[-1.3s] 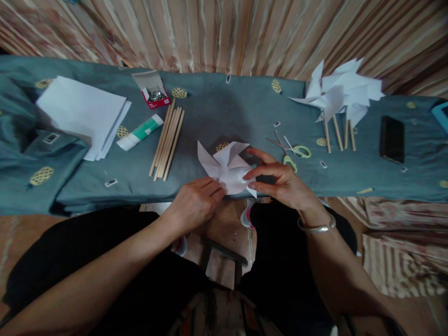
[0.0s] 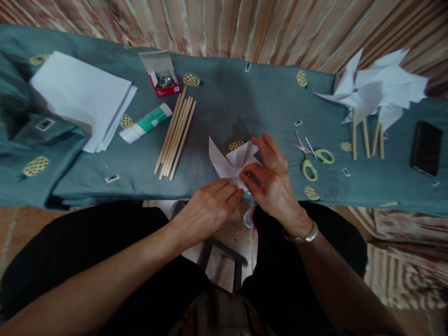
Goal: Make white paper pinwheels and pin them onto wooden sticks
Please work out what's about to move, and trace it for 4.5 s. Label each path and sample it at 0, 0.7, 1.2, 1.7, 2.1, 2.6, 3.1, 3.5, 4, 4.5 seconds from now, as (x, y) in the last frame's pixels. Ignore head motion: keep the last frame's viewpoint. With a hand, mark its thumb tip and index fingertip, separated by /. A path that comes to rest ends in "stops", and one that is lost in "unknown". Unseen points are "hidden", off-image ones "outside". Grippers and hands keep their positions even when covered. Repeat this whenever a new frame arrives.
left hand: (236, 202)/(241, 197) (236, 201)/(240, 197) (238, 202)/(240, 200) (238, 202)/(239, 200) (238, 203)/(239, 199) (237, 204)/(236, 200) (206, 160)/(211, 161) (206, 152)/(211, 154) (210, 143)/(216, 146) (216, 168)/(214, 157)
right hand: (243, 174)/(240, 181) (242, 174)/(239, 177) (241, 174)/(234, 175) (242, 175)/(234, 181) (243, 175)/(233, 178) (242, 180)/(229, 169) (239, 190)/(228, 173) (240, 192)/(226, 171) (241, 191)/(228, 173) (242, 188)/(230, 175)

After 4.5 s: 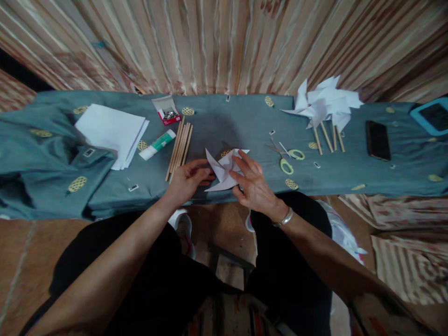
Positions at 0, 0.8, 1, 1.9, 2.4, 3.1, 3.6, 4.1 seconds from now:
white paper pinwheel: (227, 172) (229, 162) (231, 156) (228, 160) (228, 161) (234, 158) (245, 156) (253, 137)
left hand: (213, 170)/(211, 164) (223, 157)/(230, 160) (216, 150)/(228, 154) (233, 163)/(227, 159) (233, 164)/(227, 160) (233, 161)/(228, 156) (248, 160)/(239, 155) (254, 138)/(246, 135)
right hand: (235, 185)/(225, 177) (228, 186)/(227, 162) (223, 193)/(230, 158) (227, 194)/(226, 158) (233, 195)/(228, 160) (266, 160)/(258, 153) (265, 159)/(263, 153) (265, 159)/(260, 149)

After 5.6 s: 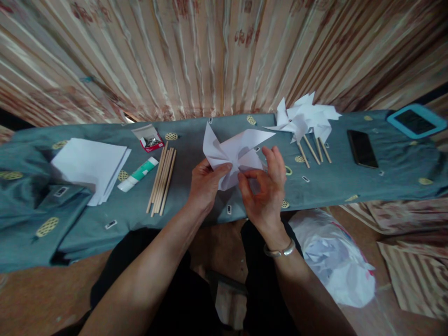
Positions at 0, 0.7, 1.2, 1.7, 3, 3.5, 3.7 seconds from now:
white paper pinwheel: (234, 163) (235, 164) (228, 161) (228, 171) (227, 177) stops
left hand: (236, 166)/(229, 161) (236, 167)/(229, 162) (230, 165)/(223, 159) (228, 173)/(221, 168) (231, 180)/(224, 175) stops
right hand: (244, 176)/(240, 179) (243, 175)/(239, 178) (256, 176)/(261, 161) (229, 174)/(233, 174) (229, 179)/(234, 182) stops

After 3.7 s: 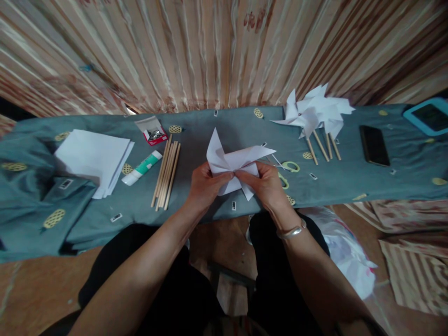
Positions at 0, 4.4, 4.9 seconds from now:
white paper pinwheel: (233, 172) (86, 108) (87, 109)
left hand: (237, 174)/(229, 169) (102, 114)/(91, 118) (103, 116)/(92, 122)

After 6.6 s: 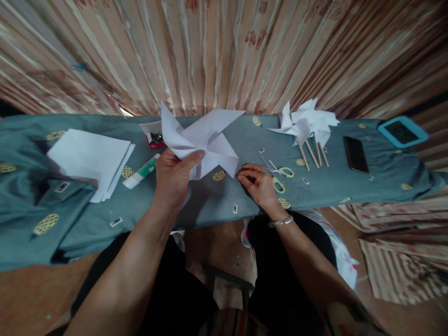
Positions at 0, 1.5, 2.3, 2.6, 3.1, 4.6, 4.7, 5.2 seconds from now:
white paper pinwheel: (203, 149) (246, 168) stops
metal thumbtack: (238, 175) (249, 174) stops
left hand: (208, 151)/(197, 147) (250, 173)/(242, 167) stops
right hand: (239, 176)/(236, 176) (255, 176)/(252, 179) (253, 177)/(252, 180) (253, 178)/(252, 180) (253, 178)/(252, 180) (251, 175)/(253, 175) (251, 175)/(256, 168) (252, 173)/(271, 146)

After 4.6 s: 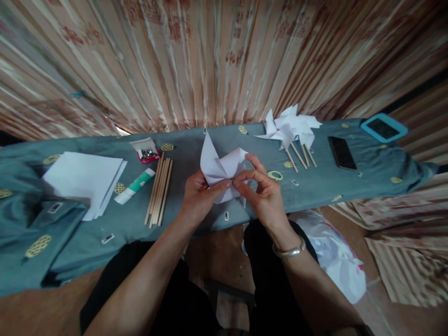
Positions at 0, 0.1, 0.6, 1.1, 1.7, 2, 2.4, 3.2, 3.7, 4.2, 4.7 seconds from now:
right hand: (234, 182)/(236, 182) (234, 182)/(239, 175) (233, 180)/(252, 153) (234, 184)/(243, 162) (235, 184)/(241, 168) (233, 184)/(241, 168) (233, 182)/(240, 169) (232, 182)/(240, 170) (232, 181)/(241, 175) stops

